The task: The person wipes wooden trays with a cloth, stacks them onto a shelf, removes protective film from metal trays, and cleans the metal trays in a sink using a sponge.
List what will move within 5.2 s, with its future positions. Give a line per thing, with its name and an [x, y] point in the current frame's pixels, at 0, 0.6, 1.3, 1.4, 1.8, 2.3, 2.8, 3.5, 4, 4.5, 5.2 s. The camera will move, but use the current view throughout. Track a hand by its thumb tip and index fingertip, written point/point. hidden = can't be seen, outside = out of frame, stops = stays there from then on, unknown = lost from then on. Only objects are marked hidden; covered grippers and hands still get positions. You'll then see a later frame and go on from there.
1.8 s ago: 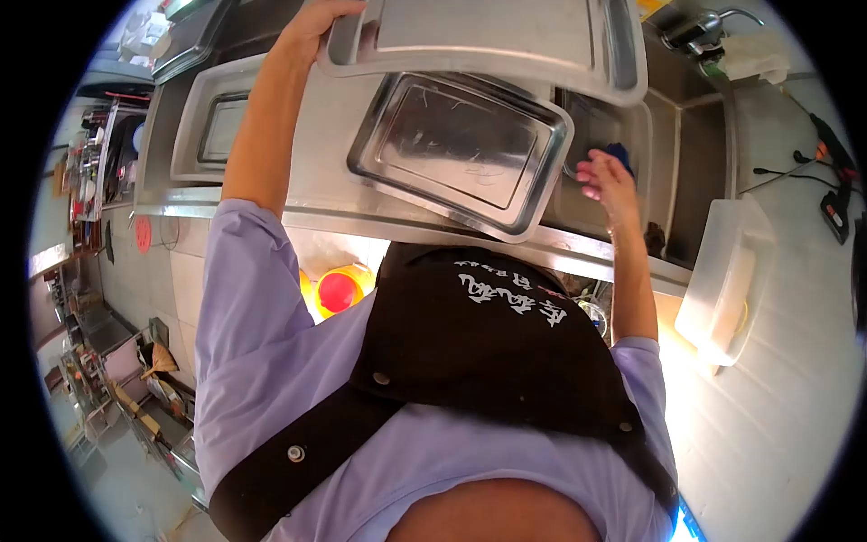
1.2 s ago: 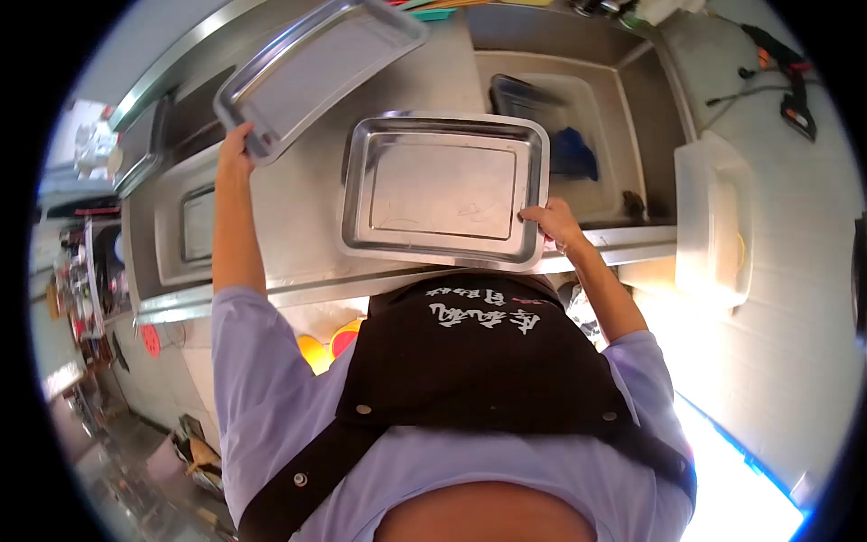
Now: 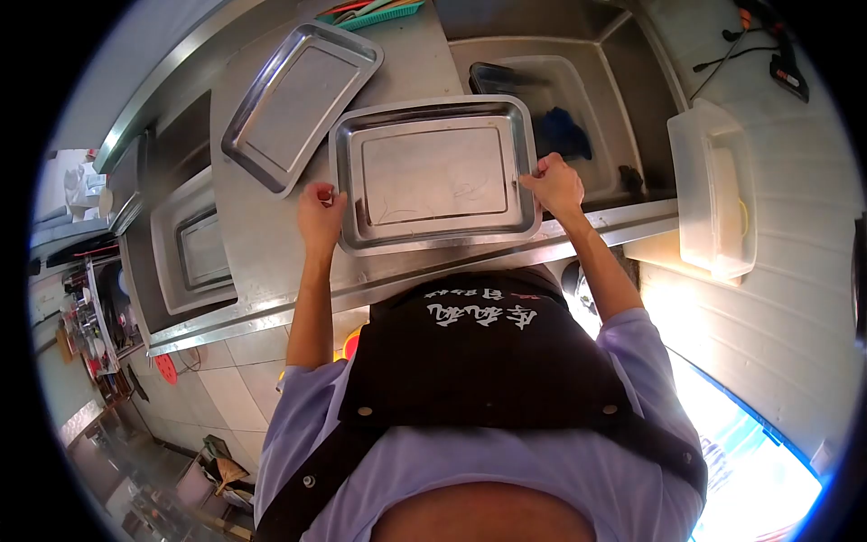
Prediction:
rectangular stainless steel tray: [435, 173] [438, 177] [587, 94] [587, 102] [583, 116] [507, 139] [479, 147] [569, 135] [602, 154] [603, 155] [623, 166]
rectangular stainless steel tray: hidden hidden [426, 177] [418, 174] [315, 107] [298, 105] [304, 99] stops
left hand: [341, 195]/[328, 188] [320, 181]/[316, 180] [350, 207]/[349, 212] [338, 206]/[339, 209] [255, 184]/[257, 179] [260, 165]/[264, 177] [301, 166]/[298, 165] [497, 145]/[496, 137] [546, 157]/[539, 142] [543, 156]/[543, 142] [568, 165]/[564, 146]
right hand: [525, 180]/[544, 171] [529, 160]/[531, 166] [656, 151]/[651, 155] [657, 156]/[653, 164] [654, 170]/[651, 173] [598, 166]/[595, 173] [570, 156]/[569, 169] [598, 176]/[606, 171] [579, 186]/[586, 173] [626, 189]/[629, 185] [630, 198]/[630, 191]

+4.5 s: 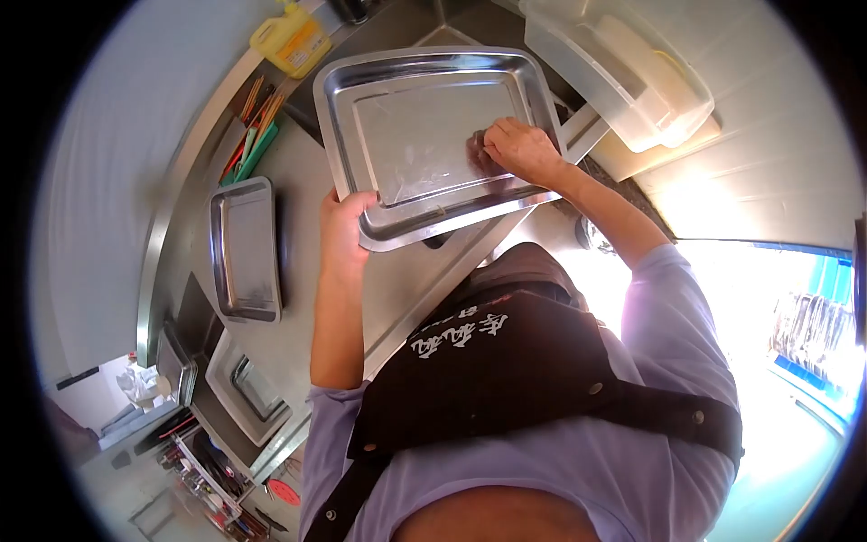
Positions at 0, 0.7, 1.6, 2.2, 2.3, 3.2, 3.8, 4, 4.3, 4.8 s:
rectangular stainless steel tray: [436, 142] [450, 139] [435, 130] [450, 122] [434, 122] [414, 100] [418, 99] [404, 105] [384, 103] [382, 108]
left hand: [368, 198]/[369, 183] [382, 192]/[379, 176] [373, 200]/[368, 175] [377, 189]/[373, 167] [361, 190]/[357, 167] [339, 172]/[335, 158] [350, 174]/[344, 153] [340, 175]/[334, 158] [334, 171]/[331, 158] [340, 168]/[345, 162]
right hand: [492, 147]/[493, 141] [481, 158]/[478, 152] [440, 170]/[413, 139] [438, 202]/[405, 177] [474, 198]/[442, 175] [517, 175]/[496, 141] [467, 201]/[449, 174] [467, 186]/[460, 172] [437, 204]/[421, 199] [396, 221]/[359, 221]

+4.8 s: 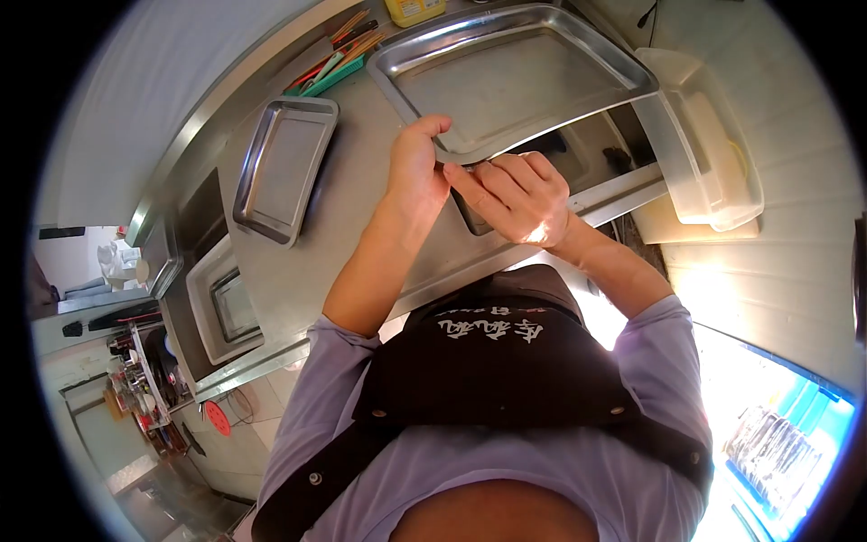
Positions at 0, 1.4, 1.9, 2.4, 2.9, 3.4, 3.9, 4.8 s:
rectangular stainless steel tray: [508, 84] [458, 80] [465, 88] [448, 77] [453, 73] [450, 70] [449, 69] [445, 61]
left hand: [445, 118]/[449, 116] [425, 134]/[405, 118] [411, 156]/[395, 128] [387, 150]/[371, 122] [381, 147]/[369, 118] [372, 139]/[364, 115] [376, 143]/[365, 114] [374, 137]/[358, 108]
right hand: [486, 188]/[460, 171] [519, 101]/[520, 95] [535, 78]/[536, 75] [558, 118]/[551, 113] [566, 103]/[545, 89] [570, 117]/[549, 104] [572, 125]/[548, 100] [539, 145]/[514, 107]

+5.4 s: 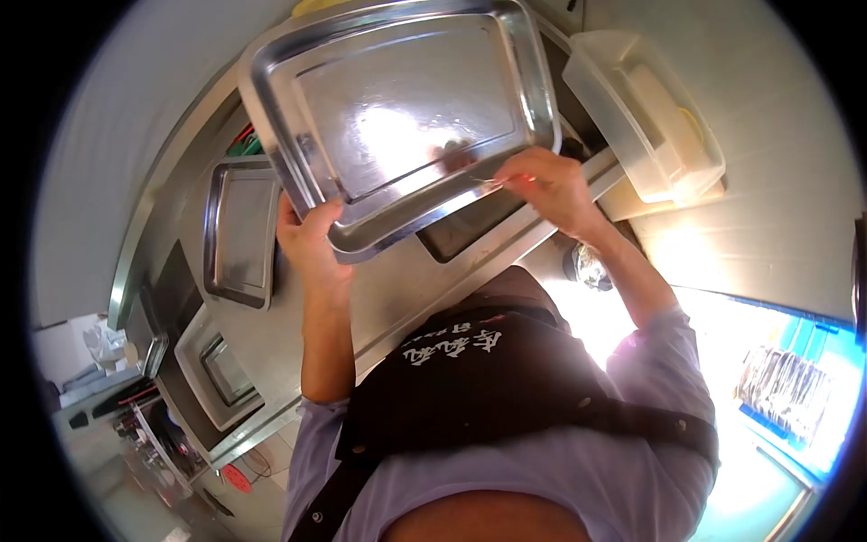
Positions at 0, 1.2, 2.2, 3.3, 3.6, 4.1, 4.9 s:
rectangular stainless steel tray: [402, 115] [385, 141] [401, 131] [422, 139] [432, 142] [439, 148] [437, 152]
dark blue cleaning cloth: hidden [505, 136] [468, 135] [446, 128] [423, 157] [460, 165] [454, 127]
left hand: [332, 203]/[316, 177] [351, 194]/[326, 181] [384, 169]/[357, 162] [401, 178]/[384, 163] [408, 172]/[388, 165] [428, 188]/[396, 167] [429, 190]/[405, 171]
right hand: [515, 182]/[507, 174] [592, 198]/[585, 187] [470, 137]/[471, 133] [442, 149]/[446, 140] [430, 186]/[426, 189] [462, 180]/[457, 174] [458, 139]/[455, 131]

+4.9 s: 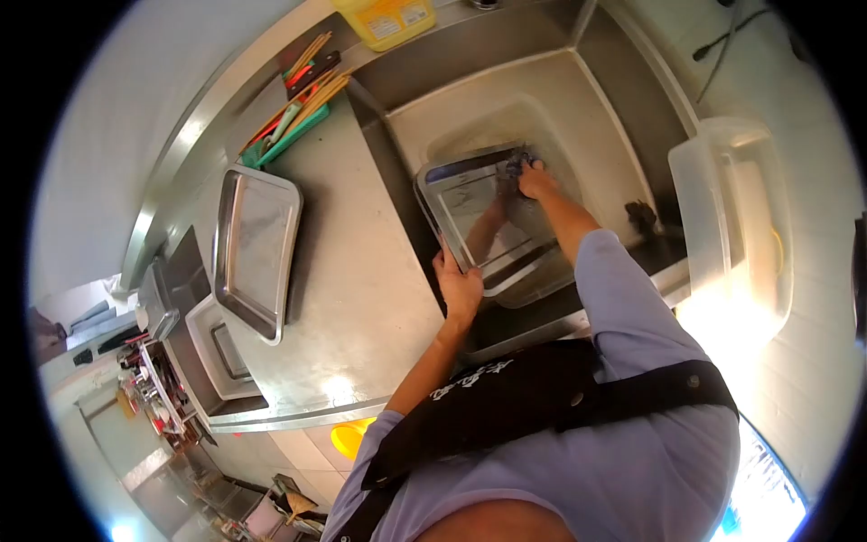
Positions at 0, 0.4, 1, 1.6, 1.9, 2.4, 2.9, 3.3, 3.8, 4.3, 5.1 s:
rectangular stainless steel tray: [490, 217] [491, 214] [490, 213] [476, 242] [438, 248] [450, 256] [452, 246] [445, 248] [448, 231] [461, 211] [451, 227]
dark blue cleaning cloth: [519, 171] [471, 175] [530, 242] [449, 252] [429, 243] [505, 221] [436, 324] [537, 207] [560, 221] [472, 278] [514, 198]
left hand: [469, 265]/[445, 233] [469, 268]/[448, 231] [468, 266]/[443, 231] [444, 302]/[431, 268] [410, 325]/[393, 293] [420, 322]/[407, 295] [410, 306]/[406, 296] [411, 300]/[404, 285] [413, 280]/[398, 258] [422, 252]/[412, 230] [424, 283]/[398, 235]
right hand: [520, 178]/[519, 165] [477, 193]/[467, 173] [542, 245]/[531, 234] [452, 258]/[445, 236] [434, 247]/[422, 224] [495, 211]/[504, 198] [454, 319]/[451, 314] [546, 202]/[542, 196] [559, 201]/[561, 195] [486, 270]/[473, 251] [512, 193]/[511, 179]

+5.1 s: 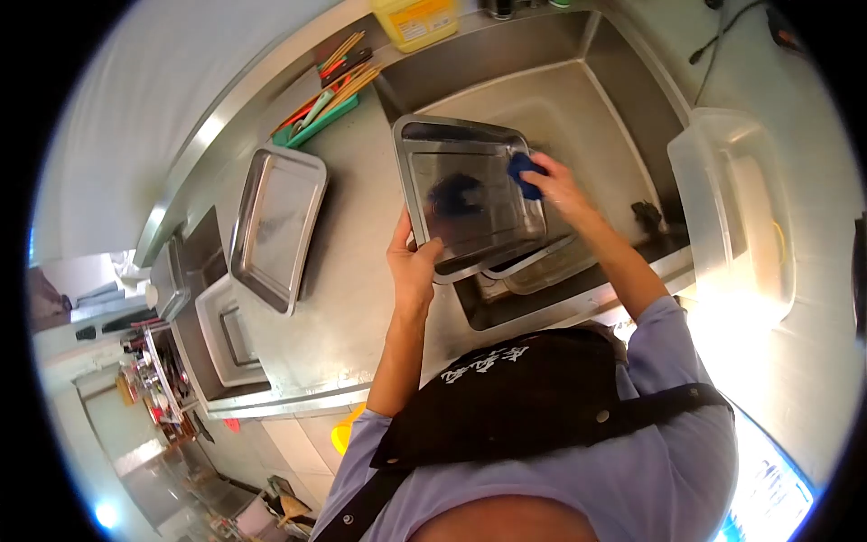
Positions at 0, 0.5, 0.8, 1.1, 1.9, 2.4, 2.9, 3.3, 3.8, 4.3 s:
rectangular stainless steel tray: [469, 194] [478, 196] [473, 200] [487, 198] [461, 150] [455, 143] [453, 182] [439, 199] [474, 204] [480, 205]
dark blue cleaning cloth: [526, 173] [488, 133] [539, 194] [557, 187] [555, 151] [519, 23] [512, 116] [552, 199] [429, 171] [507, 164]
left hand: [442, 244]/[421, 201] [448, 258]/[432, 211] [440, 260]/[420, 219] [448, 262]/[434, 222] [475, 277]/[439, 246] [295, 197]/[259, 168] [377, 207]/[376, 187] [388, 240]/[370, 210] [431, 243]/[414, 204] [438, 246]/[425, 208]
right hand: [524, 176]/[524, 165] [491, 114]/[500, 103] [545, 184]/[549, 177] [560, 165]/[564, 159] [541, 126]/[535, 132] [494, 43]/[507, 46] [516, 119]/[515, 111] [558, 214]/[555, 201] [438, 195]/[432, 174] [502, 188]/[503, 164]

